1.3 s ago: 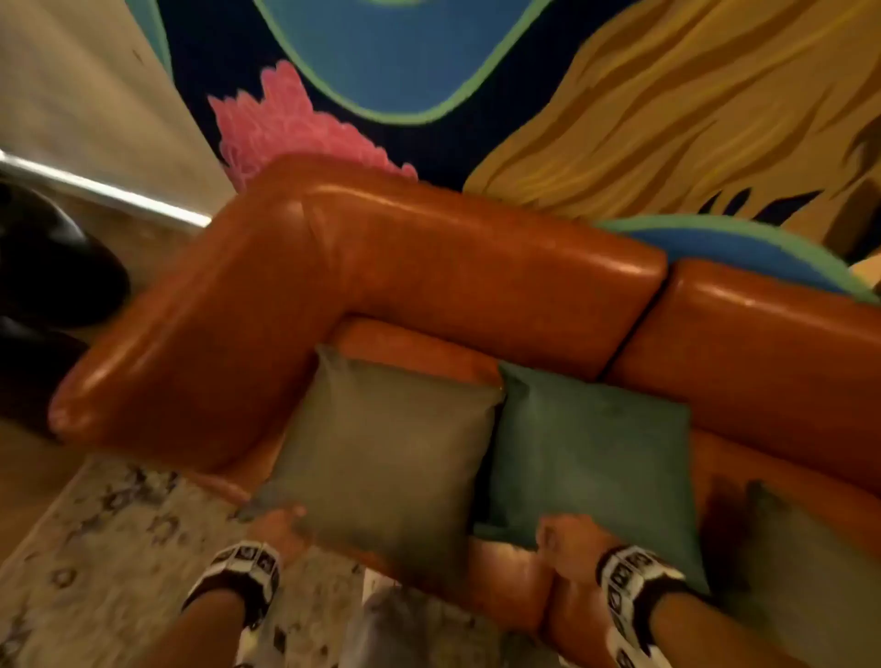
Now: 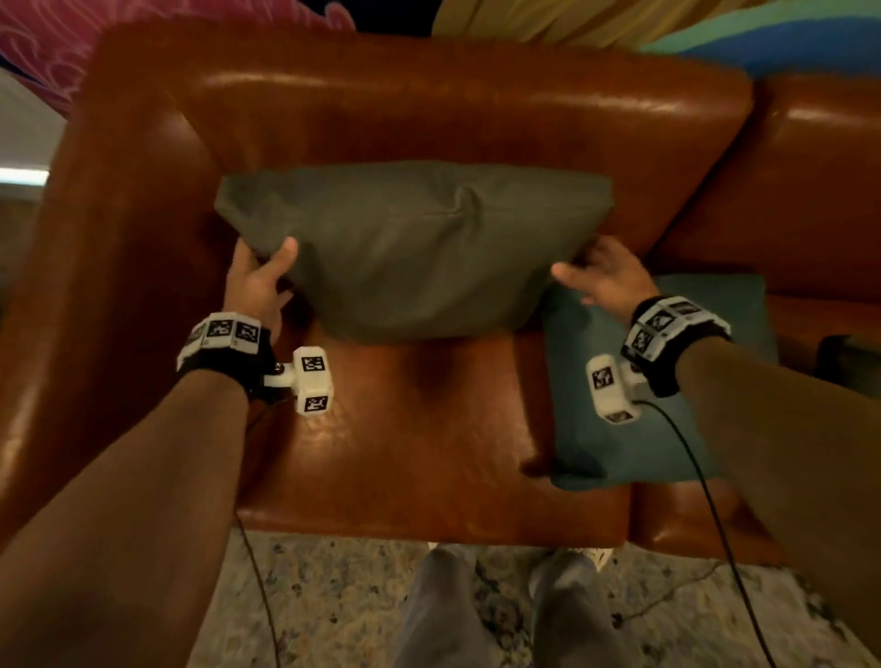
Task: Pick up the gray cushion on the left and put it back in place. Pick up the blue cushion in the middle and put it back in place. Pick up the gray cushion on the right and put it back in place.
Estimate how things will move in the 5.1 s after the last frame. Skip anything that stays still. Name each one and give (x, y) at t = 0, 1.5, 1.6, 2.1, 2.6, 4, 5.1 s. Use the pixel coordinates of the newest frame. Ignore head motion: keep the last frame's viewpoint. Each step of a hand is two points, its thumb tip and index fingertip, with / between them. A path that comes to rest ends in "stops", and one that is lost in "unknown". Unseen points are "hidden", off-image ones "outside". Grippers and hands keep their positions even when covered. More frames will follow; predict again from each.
gray square cushion: (416, 248) (656, 268) stops
teal blue cushion: (658, 383) (678, 389) (676, 395) (730, 310) (692, 285) stops
gray square cushion: (854, 365) (854, 365) (854, 365) (854, 365) (854, 365) (789, 372) outside
left hand: (300, 242)/(284, 223) (664, 399)/(606, 400) (650, 418)/(600, 417) (723, 321)/(650, 289) (644, 291)/(598, 281) (841, 395)/(792, 354) outside
right hand: (550, 262)/(579, 240) (790, 453)/(797, 430) (809, 465)/(807, 452) (825, 339)/(809, 322) (799, 295)/(797, 288) outside outside

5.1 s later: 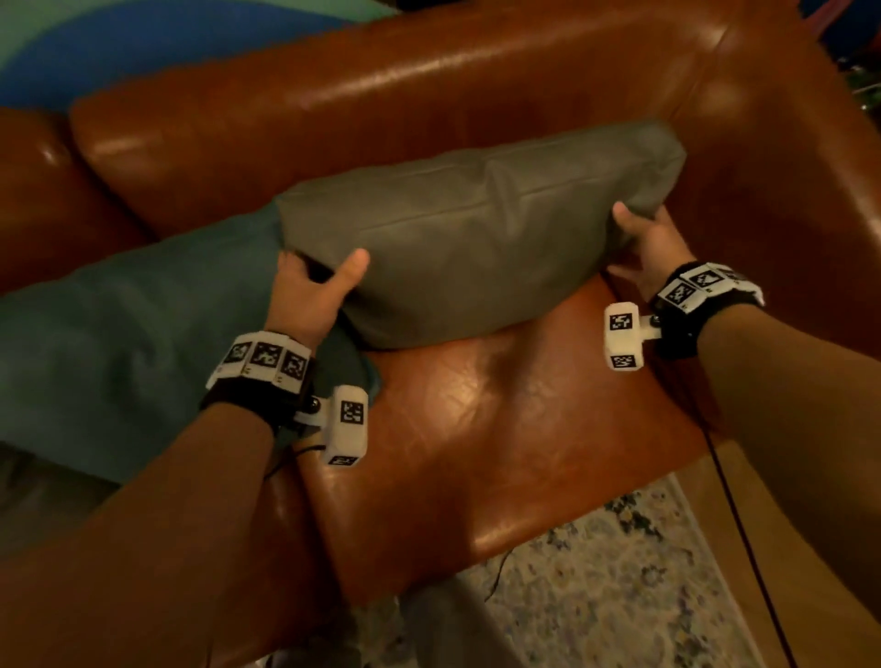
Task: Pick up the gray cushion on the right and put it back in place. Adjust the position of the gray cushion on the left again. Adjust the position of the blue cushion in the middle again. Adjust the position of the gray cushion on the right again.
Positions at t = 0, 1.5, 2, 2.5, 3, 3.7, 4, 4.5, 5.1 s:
gray square cushion: (38, 496) (38, 496) outside outside outside outside stops
teal blue cushion: (145, 344) (145, 344) (145, 344) (145, 344) (145, 344) (145, 344) (187, 353) (185, 340) (207, 337)
gray square cushion: (482, 234) (502, 226) stops
left hand: (359, 244)/(326, 232) outside outside outside outside outside (15, 413)/(5, 397) outside outside
right hand: (606, 209)/(618, 192) (21, 559)/(36, 549) outside outside outside (140, 499)/(143, 499) (237, 359)/(317, 324) (224, 338)/(267, 285) (281, 335)/(321, 302)

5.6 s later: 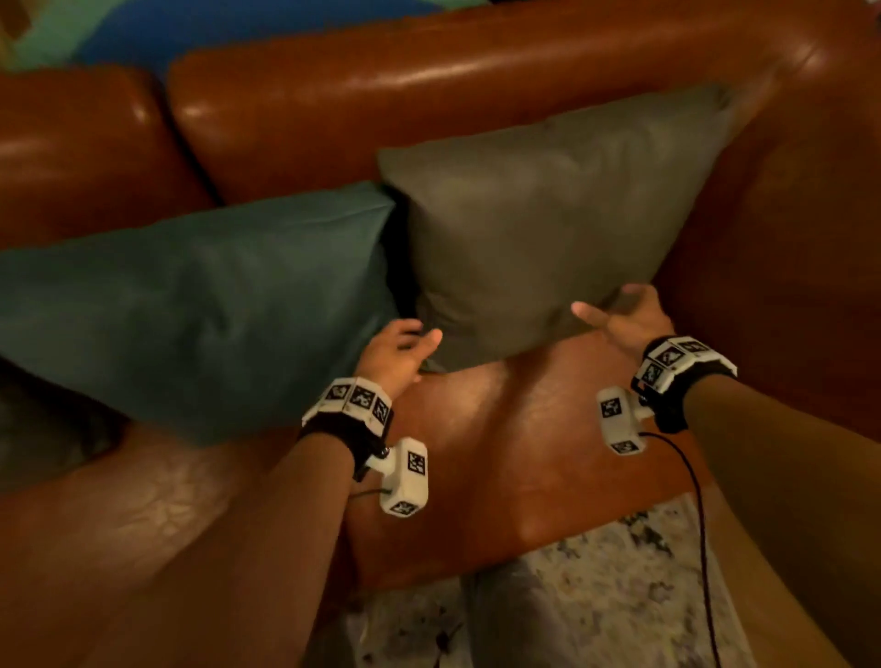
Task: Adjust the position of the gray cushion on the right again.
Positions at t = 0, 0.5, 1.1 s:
gray square cushion: (551, 227) (565, 217) (588, 215)
left hand: (437, 334)/(424, 325) (532, 223)/(490, 223) (532, 233)/(492, 225)
right hand: (565, 305)/(611, 298) (687, 198)/(715, 189) (726, 197)/(734, 201)

